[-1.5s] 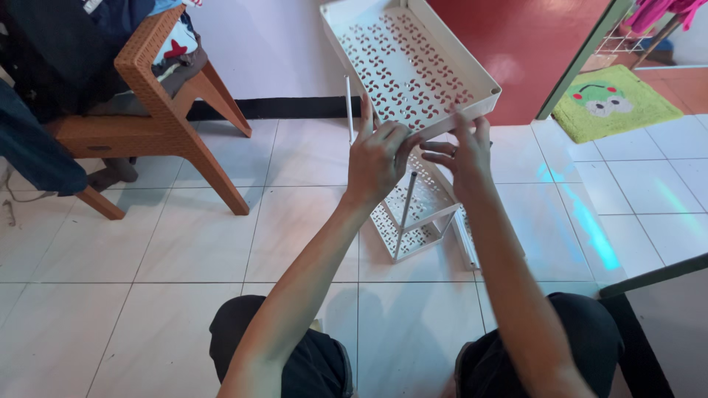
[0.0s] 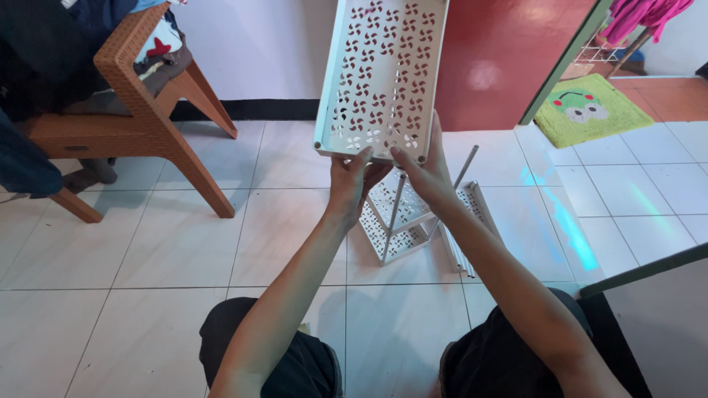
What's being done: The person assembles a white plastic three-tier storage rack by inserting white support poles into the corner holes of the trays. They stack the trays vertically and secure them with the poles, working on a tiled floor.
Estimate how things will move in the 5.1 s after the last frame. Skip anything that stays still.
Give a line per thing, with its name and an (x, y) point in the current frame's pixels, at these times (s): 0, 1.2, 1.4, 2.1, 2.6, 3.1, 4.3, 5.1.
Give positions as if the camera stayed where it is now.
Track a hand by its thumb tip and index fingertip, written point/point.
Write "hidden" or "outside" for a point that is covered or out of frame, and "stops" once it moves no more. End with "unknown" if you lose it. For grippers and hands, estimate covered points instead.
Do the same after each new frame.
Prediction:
white perforated tray: (384, 72) (368, 90) (389, 90) (516, 128) (476, 168) (469, 234) (476, 217) (463, 216)
white two-tier rack: (398, 216) (398, 216) (398, 216) (375, 190) (369, 186) (378, 175) (382, 158) (357, 176)
white support pole: (397, 201) (397, 201) (397, 201) (425, 185) (386, 189) stops
white support pole: (337, 128) (337, 128) (337, 128) (352, 190) (336, 184) (321, 179) (312, 176) (314, 179)
white support pole: (466, 168) (466, 168) (466, 168) (394, 110) (406, 99) stops
white support pole: hidden hidden hidden (332, 112) (348, 92) stops
left hand: (367, 149)/(357, 139) (385, 148)/(361, 132) (392, 150)/(371, 125) (349, 176)/(351, 165) (338, 147)/(327, 135) (334, 156)/(325, 145) (340, 154)/(325, 136) (319, 167)/(318, 152)
right hand: (393, 146)/(431, 104) (419, 159)/(431, 138) (461, 133)/(471, 122) (559, 151)/(544, 154) (525, 201)/(516, 207) (489, 275)/(488, 269) (514, 245)/(524, 246) (403, 179)/(393, 162)

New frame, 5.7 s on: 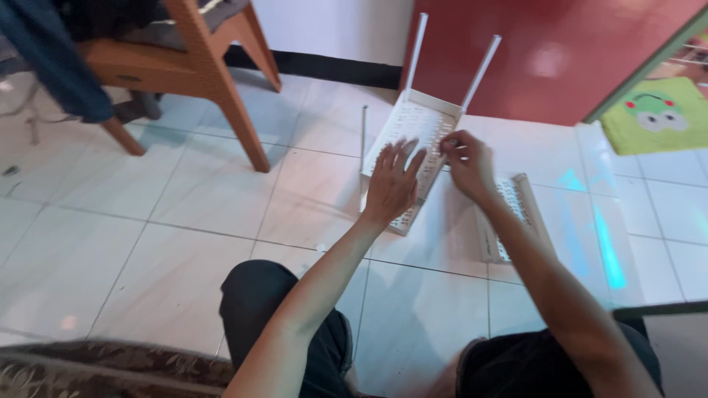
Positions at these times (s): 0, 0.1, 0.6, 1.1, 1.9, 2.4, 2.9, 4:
white two-tier rack: (404, 158) (406, 152) (415, 151) stops
white support pole: (434, 175) (433, 172) (448, 159) (446, 161) (444, 167) (445, 164) (444, 163) (496, 103)
left hand: (410, 176)/(416, 146) (423, 192)/(423, 161) (428, 201)/(420, 187) (434, 205)/(422, 191) (435, 203)/(425, 189) stops
right hand: (447, 142)/(443, 142) (447, 139)/(440, 144) (452, 126)/(442, 151) (444, 127)/(440, 150) (447, 148)/(455, 147) (436, 153)/(455, 147) (446, 154)/(449, 145) (516, 87)/(519, 79)

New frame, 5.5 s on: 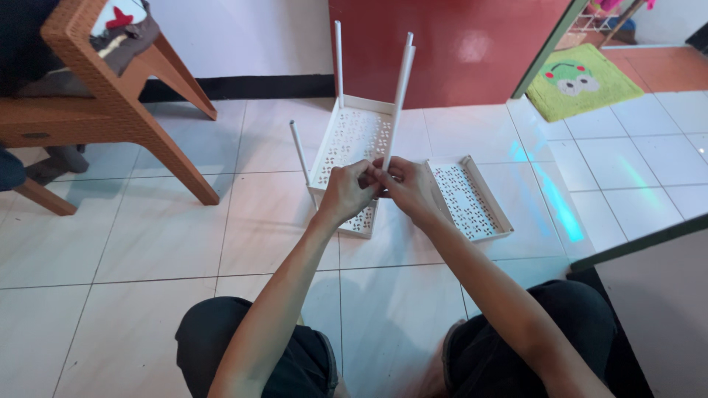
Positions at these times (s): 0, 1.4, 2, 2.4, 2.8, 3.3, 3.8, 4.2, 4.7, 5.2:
white two-tier rack: (353, 158) (359, 155) (358, 153) (358, 155) (357, 155) (352, 161) (374, 168) (373, 173) (370, 170) (368, 164)
white support pole: (397, 111) (438, 209) hidden hidden hidden hidden hidden hidden hidden hidden
white support pole: (301, 153) (301, 155) (301, 156) (301, 152) (303, 150) (296, 161) (346, 176) (354, 180) (358, 184) (358, 174)
left hand: (384, 181)/(379, 176) (335, 146)/(336, 147) (333, 147)/(334, 150) (328, 145)/(328, 146) (322, 139)/(324, 141) (285, 157)/(291, 153) (351, 197)/(346, 202) (353, 208)/(348, 208) (365, 220)/(358, 214) (368, 206)/(358, 199)
right hand: (378, 171)/(374, 163) (434, 232)/(446, 236) (451, 244)/(454, 234) (456, 241)/(456, 232) (459, 237)/(461, 229) (456, 212)/(467, 207) (342, 154)/(343, 143) (346, 158)/(346, 159) (335, 160)/(352, 178) (345, 159)/(360, 154)

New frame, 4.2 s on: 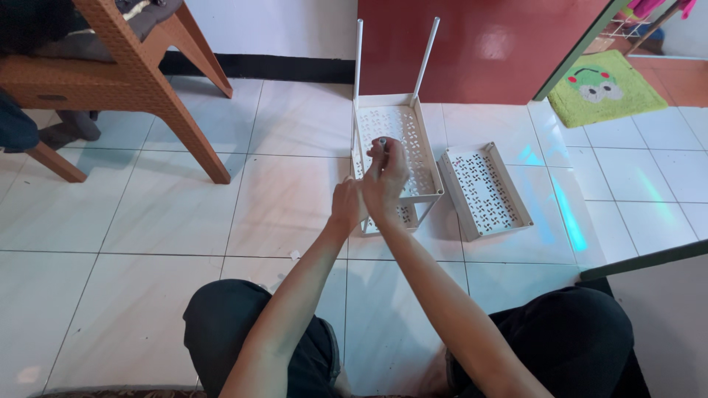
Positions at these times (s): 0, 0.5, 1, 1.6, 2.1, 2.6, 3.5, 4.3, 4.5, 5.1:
white two-tier rack: (396, 160) (393, 157) (391, 150) (381, 147) (387, 148) (377, 147) (393, 144) stops
white support pole: (377, 166) (379, 170) (381, 160) (382, 158) (383, 156) (399, 140) (412, 112) (405, 113) (452, 102) (485, 206)
left hand: (372, 194)/(367, 194) (383, 207)/(376, 201) (387, 194)/(377, 186) (387, 192)/(382, 183) (385, 191)/(379, 177) (387, 192)/(381, 181) (347, 107)/(355, 107) (350, 112)/(349, 103) stops
right hand: (377, 141)/(375, 143) (362, 143)/(378, 162) (373, 142)/(387, 139) (381, 143)/(384, 137) (388, 135)/(386, 134) (415, 103)/(414, 114) (471, 113)/(469, 108) (476, 113)/(467, 115) (509, 118)/(501, 119) (501, 221)/(500, 217)

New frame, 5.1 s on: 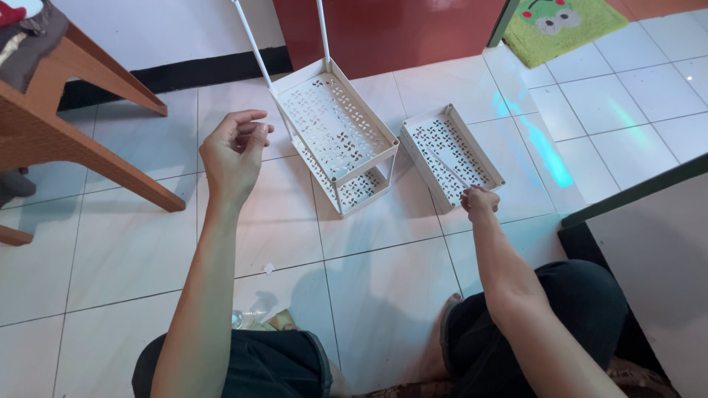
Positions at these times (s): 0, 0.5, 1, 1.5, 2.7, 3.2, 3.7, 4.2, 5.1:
white two-tier rack: (335, 133) (335, 133) (325, 144) (311, 165) (281, 174) (324, 146) (320, 144) (312, 150) (303, 163)
white support pole: (323, 30) (323, 30) (323, 30) (323, 30) (329, 161) (332, 159) (327, 167) (312, 95) (324, 98)
left hand: (263, 126)/(263, 114) (264, 129)/(265, 119) (326, 184)/(326, 172) (310, 204)/(299, 207) (367, 177)/(349, 158) (360, 193)/(356, 180) (361, 187)/(352, 178) (363, 191)/(359, 177) (265, 83)/(278, 102)
right hand: (472, 188)/(470, 184) (456, 195)/(462, 186) (367, 183)/(374, 175) (371, 162)/(368, 131) (329, 138)/(341, 146) (320, 131)/(334, 155) (318, 139)/(330, 161) (343, 34)/(348, 73) (373, 79)/(381, 90)

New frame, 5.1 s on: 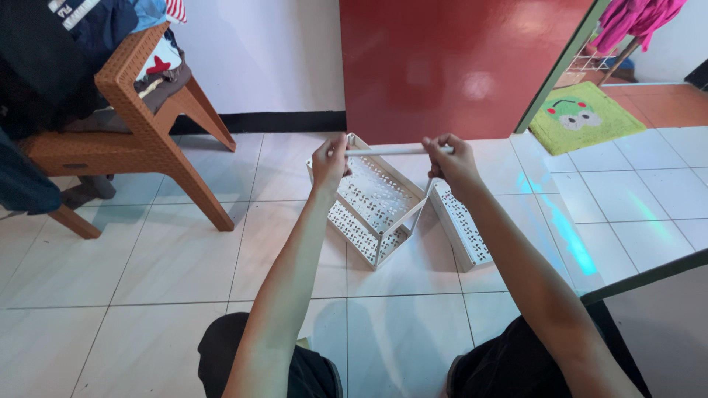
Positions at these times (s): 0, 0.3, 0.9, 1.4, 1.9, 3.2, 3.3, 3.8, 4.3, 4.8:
white two-tier rack: (372, 201) (372, 201) (372, 201) (372, 201) (372, 201) (359, 191) (356, 193) (349, 196) (360, 202) (357, 198)
white support pole: (393, 150) (386, 167) (381, 174) (381, 173) (385, 172) (474, 230) (471, 234) (463, 235) stops
white support pole: (433, 182) (433, 182) (433, 182) (433, 182) (433, 182) (433, 182) (433, 182) (405, 185) (388, 198) (390, 188)
left hand: (343, 135)/(349, 150) (345, 159)/(340, 170) (335, 176)/(341, 185) (330, 181)/(335, 175) (334, 175)/(339, 185) (345, 247)/(352, 236) (342, 248)/(349, 237) (363, 237)/(377, 229) (387, 245)/(386, 235) (383, 243)/(383, 234)
right hand: (427, 142)/(432, 151) (438, 168)/(429, 163) (440, 163)/(434, 168) (434, 171)/(431, 167) (439, 159)/(436, 167) (493, 239)/(495, 245) (490, 239)/(495, 247) (400, 177)/(403, 176) (391, 180)/(402, 201) (398, 180)/(396, 188)

